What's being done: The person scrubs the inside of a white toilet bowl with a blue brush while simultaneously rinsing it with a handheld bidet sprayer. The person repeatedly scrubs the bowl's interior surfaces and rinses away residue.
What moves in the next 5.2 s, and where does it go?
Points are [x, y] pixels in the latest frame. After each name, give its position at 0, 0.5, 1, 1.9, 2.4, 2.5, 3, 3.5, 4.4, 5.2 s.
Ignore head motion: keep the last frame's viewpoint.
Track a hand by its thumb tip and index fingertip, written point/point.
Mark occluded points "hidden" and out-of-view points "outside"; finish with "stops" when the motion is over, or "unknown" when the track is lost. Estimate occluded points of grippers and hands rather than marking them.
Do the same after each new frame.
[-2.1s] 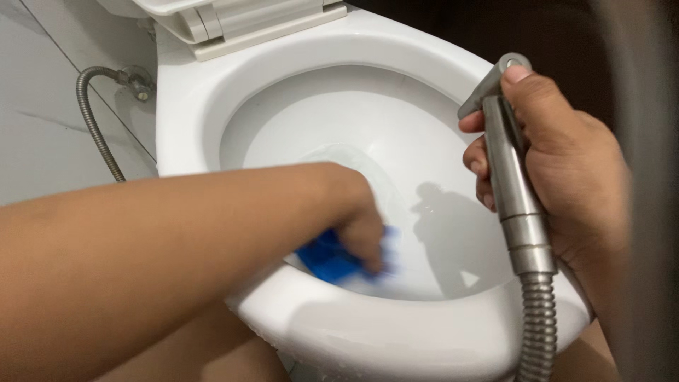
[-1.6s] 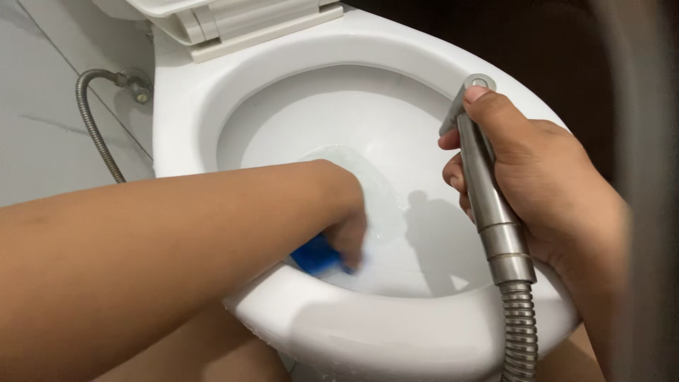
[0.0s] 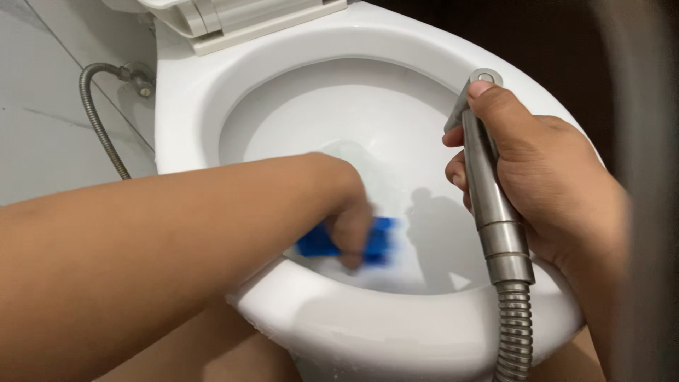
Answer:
blue scrub brush: [345, 240] [361, 242] [354, 245] [342, 250] [400, 251] [445, 257] [473, 178] [467, 198] [395, 269] [335, 232]
steel handheld bidet sprayer: [488, 178] [487, 178] [488, 176] [486, 182] [486, 182] [487, 182] [515, 155] [526, 143] [507, 151] [506, 156]
left hand: [365, 270]/[376, 224] [388, 265]/[367, 243] [398, 275]/[378, 252] [368, 277]/[349, 248] [403, 286]/[416, 224] [442, 293]/[457, 230] [468, 214]/[452, 141] [486, 239]/[453, 173] [418, 304]/[396, 272] [349, 257]/[348, 217]
right hand: [483, 87]/[454, 143] [486, 87]/[455, 143] [484, 92]/[456, 144] [479, 92]/[451, 149] [480, 90]/[452, 147] [476, 92]/[448, 148] [527, 54]/[483, 114] [552, 33]/[497, 89] [520, 62]/[475, 122] [519, 72]/[476, 125]

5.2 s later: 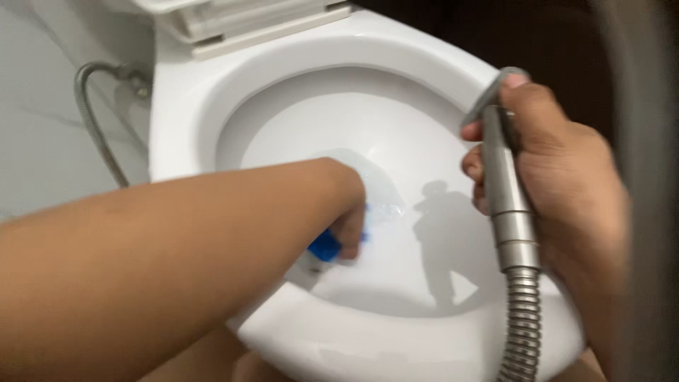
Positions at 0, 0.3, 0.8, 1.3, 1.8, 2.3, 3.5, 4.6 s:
blue scrub brush: [332, 241] [372, 238] [361, 230] [327, 230] [326, 131] [454, 208] [339, 25] [333, 258]
left hand: [346, 266]/[345, 226] [382, 263]/[382, 224] [372, 255]/[358, 238] [333, 253]/[344, 210] [305, 153]/[329, 121] [490, 222]/[467, 199] [336, 63]/[324, 12] [329, 290]/[294, 262]
right hand: [519, 90]/[475, 139] [514, 81]/[470, 138] [517, 91]/[475, 137] [513, 81]/[470, 136] [510, 77]/[469, 132] [518, 73]/[474, 130] [527, 77]/[486, 118] [518, 83]/[482, 134]

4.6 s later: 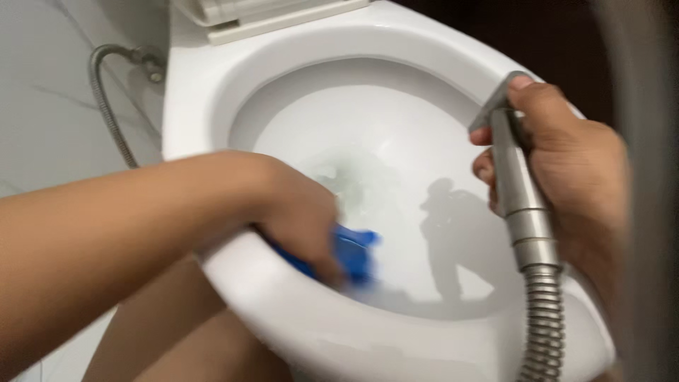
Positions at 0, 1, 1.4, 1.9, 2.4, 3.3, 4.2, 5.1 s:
blue scrub brush: [331, 255] [470, 262] [297, 234] [305, 219] [329, 253] [436, 278] [438, 282] [437, 122]
steel handheld bidet sprayer: [518, 173] [511, 168] [511, 166] [510, 170] [509, 172] [508, 172] [485, 193] [438, 171]
left hand: [326, 286]/[292, 257] [483, 293]/[456, 218] [367, 283]/[348, 248] [331, 254]/[318, 229] [305, 277]/[345, 240] [452, 296]/[454, 269] [473, 304]/[425, 237] [467, 174]/[463, 186]
right hand: [524, 87]/[485, 138] [520, 91]/[481, 141] [521, 84]/[481, 134] [517, 86]/[477, 137] [509, 80]/[472, 136] [521, 87]/[479, 137] [484, 103]/[451, 165] [451, 74]/[414, 132]

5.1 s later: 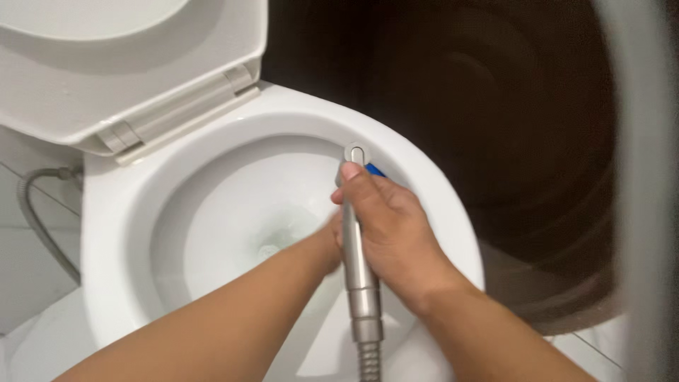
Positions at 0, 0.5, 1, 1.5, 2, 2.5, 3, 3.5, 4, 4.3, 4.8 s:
blue scrub brush: [373, 176] [374, 232] [317, 331] [335, 337] [372, 337] [312, 319] [325, 318] [330, 300] [342, 309] [271, 292] [350, 286]
steel handheld bidet sprayer: [356, 246] [396, 260] [415, 266] [418, 276] [406, 271] [397, 271] [380, 282] [386, 287] [384, 288] [385, 286] [383, 281]
left hand: [403, 222]/[405, 229] [375, 257]/[356, 220] [324, 356]/[326, 311] [331, 376]/[350, 320] [371, 363]/[372, 316] [316, 323]/[311, 300] [346, 335]/[327, 306] [330, 326]/[330, 299] [354, 328]/[353, 294] [292, 313]/[288, 288] [381, 304]/[391, 290]
right hand: [351, 171]/[338, 209] [369, 255]/[380, 239] [386, 250]/[388, 239] [370, 238]/[386, 221] [421, 178]/[373, 216] [405, 182]/[365, 221] [372, 197]/[346, 239] [374, 193]/[343, 234] [371, 192]/[346, 235] stops

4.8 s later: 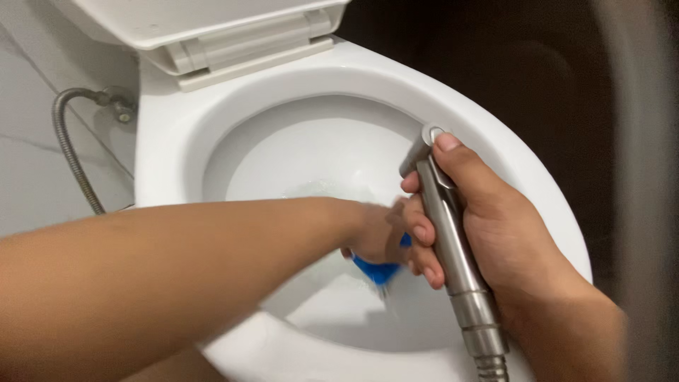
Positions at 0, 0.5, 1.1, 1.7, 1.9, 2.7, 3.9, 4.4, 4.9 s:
blue scrub brush: [384, 258] [400, 293] [400, 284] [402, 276] [411, 216] [358, 303] [362, 277] [365, 272] [335, 253]
steel handheld bidet sprayer: [452, 241] [450, 231] [486, 265] [487, 263] [477, 264] [462, 241] [461, 237] [456, 246] [455, 249]
left hand: [422, 277]/[425, 267] [411, 319]/[425, 276] [426, 301]/[448, 274] [444, 298]/[466, 266] [446, 237]/[409, 195] [343, 320]/[393, 302] [387, 302]/[356, 277] [383, 293]/[356, 273] [357, 278]/[337, 255]
right hand: [448, 137]/[409, 189] [452, 127]/[412, 179] [534, 165]/[450, 204] [538, 152]/[446, 188] [522, 157]/[437, 194] [482, 143]/[431, 191] [479, 140]/[430, 188] [473, 140]/[423, 192] [470, 143]/[419, 197]

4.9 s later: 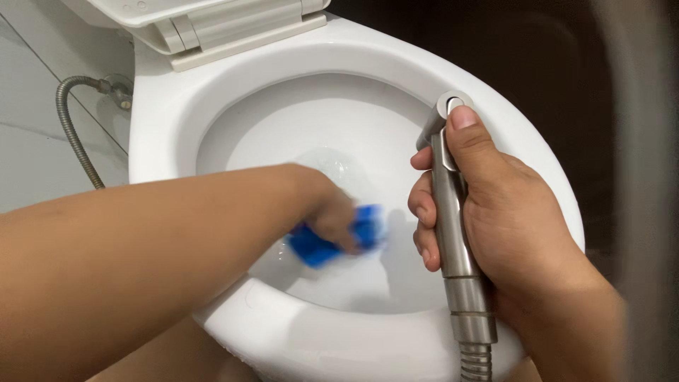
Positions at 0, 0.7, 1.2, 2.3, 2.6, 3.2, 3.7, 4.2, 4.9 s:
blue scrub brush: [335, 237] [395, 258] [402, 260] [408, 219] [400, 206] [279, 133] [397, 228] [259, 205] [320, 87]
steel handheld bidet sprayer: [453, 221] [450, 225] [457, 217] [469, 206] [472, 200] [473, 211] [450, 216] [451, 217] [457, 209]
left hand: [358, 260]/[338, 239] [429, 263]/[438, 244] [448, 257]/[444, 245] [430, 244]/[425, 182] [424, 224]/[415, 217] [270, 157]/[270, 145] [442, 233]/[446, 227] [258, 238]/[259, 213] [303, 116]/[320, 79]
right hand: [467, 106]/[416, 169] [454, 106]/[405, 176] [473, 104]/[418, 165] [503, 89]/[437, 154] [538, 83]/[443, 144] [516, 85]/[440, 153] [452, 107]/[411, 176] [444, 108]/[412, 176] [452, 96]/[416, 163]

